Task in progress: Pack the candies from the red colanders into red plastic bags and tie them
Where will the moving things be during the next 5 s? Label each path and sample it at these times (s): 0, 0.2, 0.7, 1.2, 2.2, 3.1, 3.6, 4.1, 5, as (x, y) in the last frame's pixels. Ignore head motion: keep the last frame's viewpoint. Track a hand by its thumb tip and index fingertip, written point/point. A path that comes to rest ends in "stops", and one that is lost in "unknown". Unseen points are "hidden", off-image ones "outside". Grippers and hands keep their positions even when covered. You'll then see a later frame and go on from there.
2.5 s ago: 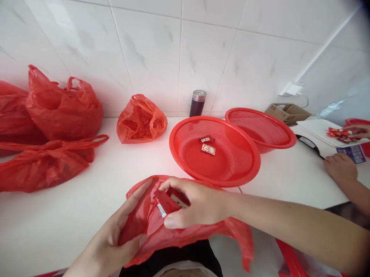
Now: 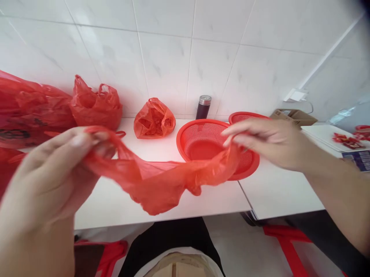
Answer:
small red plastic bag: (162, 183) (159, 183) (158, 172) (166, 199) (164, 182) (154, 190) (147, 190) (151, 182) (157, 172)
red plastic colander: (215, 148) (215, 148) (215, 148) (215, 148) (215, 148) (215, 148) (215, 148) (238, 145) (240, 143)
left hand: (98, 133)/(109, 136) (93, 117)/(113, 109) (103, 108)/(107, 114) (169, 136)/(162, 152) (148, 148)/(162, 143) (121, 165)/(125, 158) (126, 191)/(142, 185) unknown
right hand: (241, 137)/(228, 136) (240, 127)/(224, 126) (237, 124)/(218, 122) (155, 122)/(116, 109) (164, 151)/(156, 149) (199, 176)/(193, 171) (215, 182)/(214, 173) (214, 164)/(214, 156) (170, 159)/(172, 163)

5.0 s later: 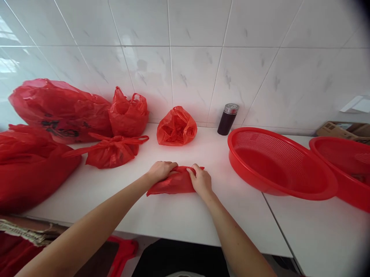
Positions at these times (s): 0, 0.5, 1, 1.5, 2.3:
right hand: (189, 169)/(191, 173) (189, 172)/(189, 173) (189, 168)/(190, 166) (202, 163)/(206, 173) (216, 158)/(214, 165)

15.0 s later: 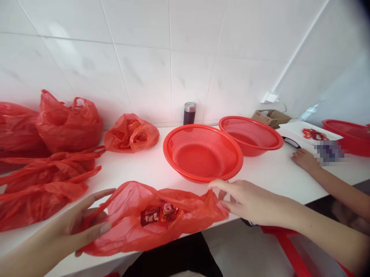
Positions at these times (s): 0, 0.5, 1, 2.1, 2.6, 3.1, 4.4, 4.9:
small red plastic bag: (156, 217) (143, 200) (143, 203) (133, 216) (141, 236) (138, 205) (156, 191) (148, 192)
right hand: (223, 202)/(209, 196) (235, 157)/(215, 149) (227, 134)/(213, 127) (163, 184)/(154, 181) (150, 184)/(150, 192) (180, 191)/(179, 202) (174, 189)/(172, 186) (173, 190)/(177, 200)

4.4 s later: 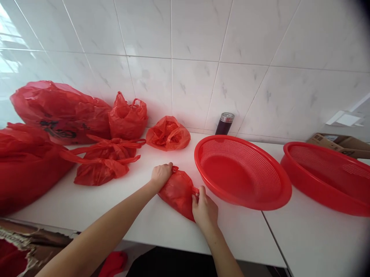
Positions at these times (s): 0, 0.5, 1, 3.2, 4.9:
small red plastic bag: (179, 192) (173, 191) (179, 209) hidden (90, 172)
red plastic colander: (330, 177) (330, 177) (330, 177) (348, 175) (260, 173)
left hand: (172, 172)/(169, 168) (160, 169)/(157, 167) (180, 198)/(185, 188) unknown
right hand: (197, 197)/(196, 193) (198, 198)/(199, 209) (207, 198)/(202, 207) (344, 195)/(367, 196) (290, 212)/(293, 201)

